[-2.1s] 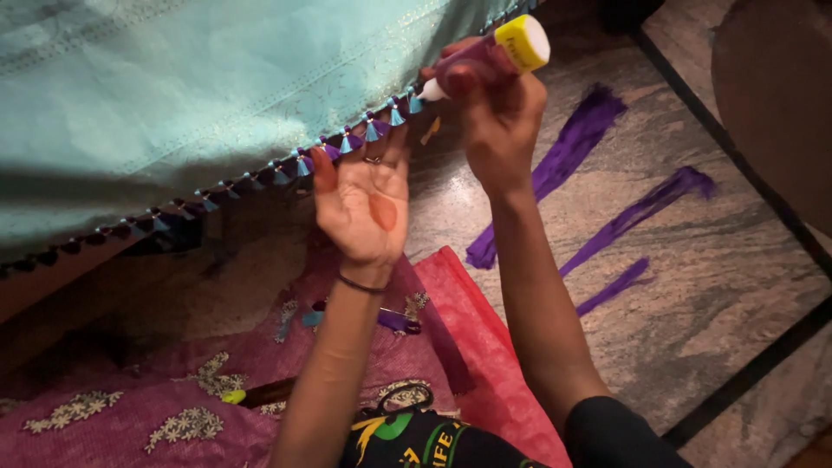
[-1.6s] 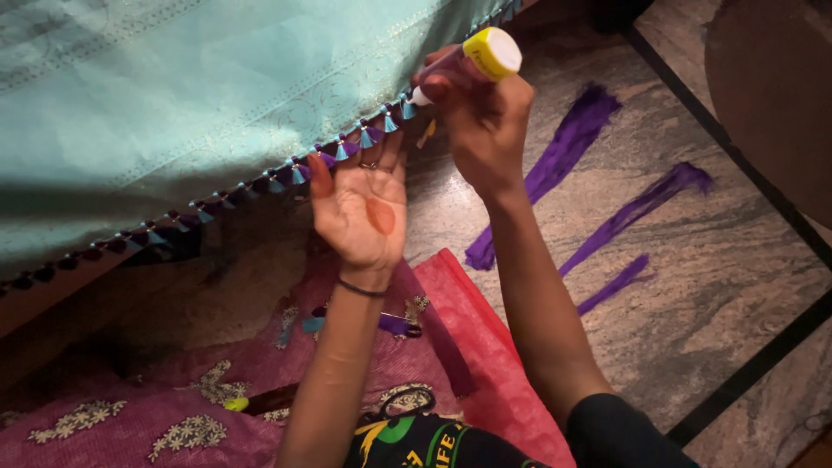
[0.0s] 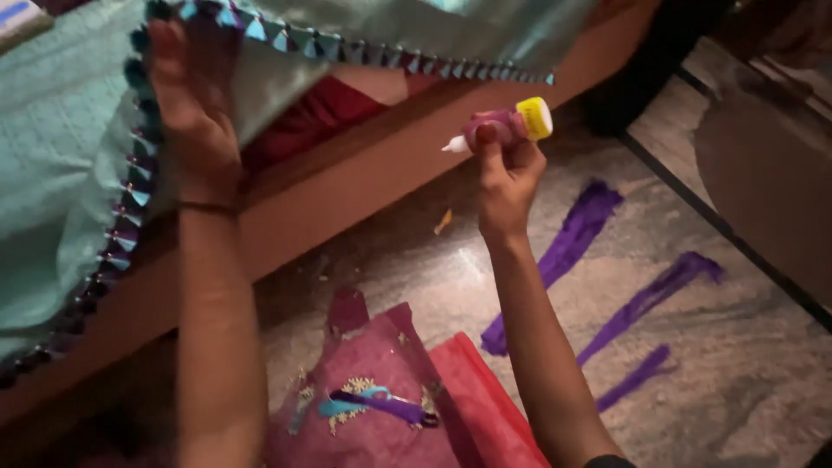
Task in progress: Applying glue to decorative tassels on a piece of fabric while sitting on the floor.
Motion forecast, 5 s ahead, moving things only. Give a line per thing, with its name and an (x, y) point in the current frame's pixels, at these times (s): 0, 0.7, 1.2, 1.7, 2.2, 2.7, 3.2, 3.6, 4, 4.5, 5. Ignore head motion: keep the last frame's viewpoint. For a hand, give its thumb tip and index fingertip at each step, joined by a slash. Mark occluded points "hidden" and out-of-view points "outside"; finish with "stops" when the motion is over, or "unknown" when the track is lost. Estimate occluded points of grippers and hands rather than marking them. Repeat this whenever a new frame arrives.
purple and yellow glue bottle: (504, 127) (413, 57) (408, 64) (398, 55) (384, 66) (421, 60) (402, 70) (438, 72) (435, 79) (456, 83) (467, 93)
teal fabric with tassels: (104, 137) (123, 182) (119, 172) (126, 171) (126, 172) (127, 172) (127, 164) (126, 166) (130, 161) (125, 150) (129, 153)
left hand: (161, 75)/(163, 27) (236, 107)/(245, 79) (232, 105)/(237, 77) (241, 110)/(224, 68) (242, 111)/(225, 82) (241, 111)/(212, 76) (231, 111)/(203, 76) (230, 102)/(231, 81) (232, 109)/(221, 74) (219, 106)/(190, 69) (220, 103)/(217, 78)
right hand: (488, 128)/(479, 126) (392, 74)/(388, 65) (388, 79)/(378, 68) (370, 73)/(366, 67) (350, 83)/(352, 76) (396, 76)/(395, 69) (374, 82)/(376, 75) (411, 84)/(410, 80) (404, 91)/(406, 85) (434, 89)/(429, 88) (442, 94)/(442, 89)

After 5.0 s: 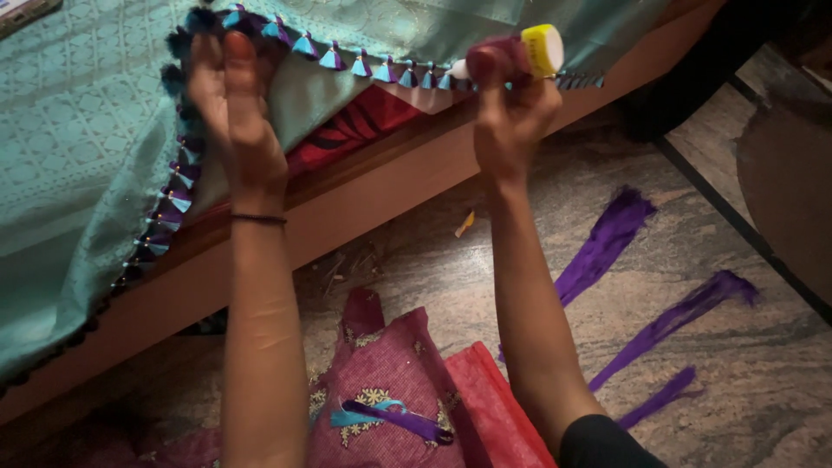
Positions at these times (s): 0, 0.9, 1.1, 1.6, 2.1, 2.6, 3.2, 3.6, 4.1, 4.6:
purple and yellow glue bottle: (511, 57) (523, 58) (515, 61) (531, 71) (511, 117) (508, 122) (522, 120) (539, 121) stops
teal fabric with tassels: (140, 104) (143, 90) (145, 91) (145, 88) (281, 31) (277, 31) (282, 29) (279, 25) (281, 27) (285, 29)
left hand: (239, 55)/(237, 30) (229, 54)/(211, 19) (227, 55)/(208, 23) (231, 61)/(200, 33) (208, 61)/(181, 21) (205, 75)/(171, 40) (206, 80)/(174, 45) (201, 81)/(166, 50) (208, 82)/(172, 45) (210, 86)/(171, 55)
right hand: (484, 56)/(482, 52) (499, 54)/(494, 54) (492, 55)/(489, 57) (502, 69)/(509, 54) (484, 109)/(509, 101) (481, 112)/(503, 105) (497, 109)/(516, 105) (515, 106)/(531, 104) stops

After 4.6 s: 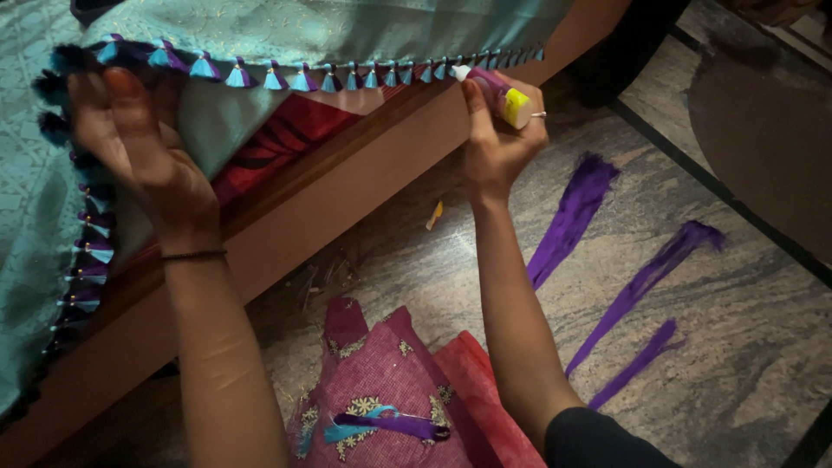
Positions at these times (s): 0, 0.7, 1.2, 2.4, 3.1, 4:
purple and yellow glue bottle: (497, 95) (514, 93) (528, 87) (537, 86) (549, 88) (557, 92)
left hand: (127, 105)/(85, 79) (128, 111)/(82, 82) (124, 113)/(77, 85) (131, 107)/(109, 79) (129, 122)/(85, 92) (129, 126)/(87, 93)
right hand: (470, 83)/(485, 79) (490, 81)/(506, 78) (506, 73)/(514, 72) (515, 72)/(528, 70) (529, 74)/(538, 72) (537, 77)/(546, 77)

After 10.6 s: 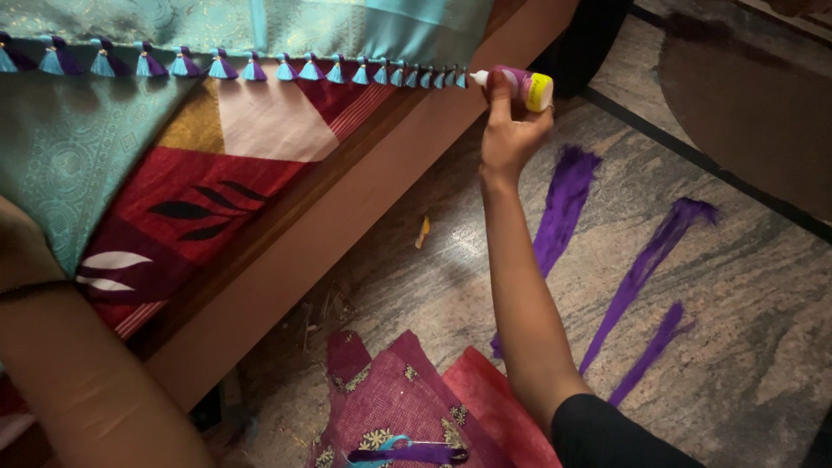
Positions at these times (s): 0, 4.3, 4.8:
purple and yellow glue bottle: (516, 86) (444, 81) (464, 80)
right hand: (502, 74)/(509, 77) (415, 74)/(426, 65) (440, 72)/(449, 69)

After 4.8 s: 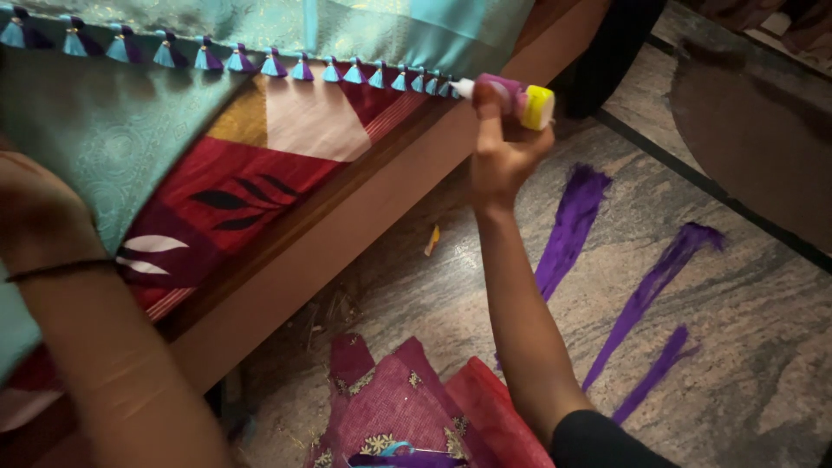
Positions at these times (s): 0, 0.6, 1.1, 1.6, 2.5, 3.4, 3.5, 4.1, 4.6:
purple and yellow glue bottle: (508, 99) (533, 52) (522, 37) outside (497, 204) (442, 349) stops
teal fabric with tassels: hidden (158, 30) (186, 117) (204, 134) (187, 121) (70, 287) (64, 303) (3, 333) outside
right hand: (488, 90)/(496, 87) (500, 55)/(516, 50) (499, 36)/(510, 34) (542, 7)/outside (489, 199)/(501, 210) (330, 236)/(257, 249) (309, 258)/(225, 272) (311, 265)/(260, 271) (241, 287)/(227, 287)

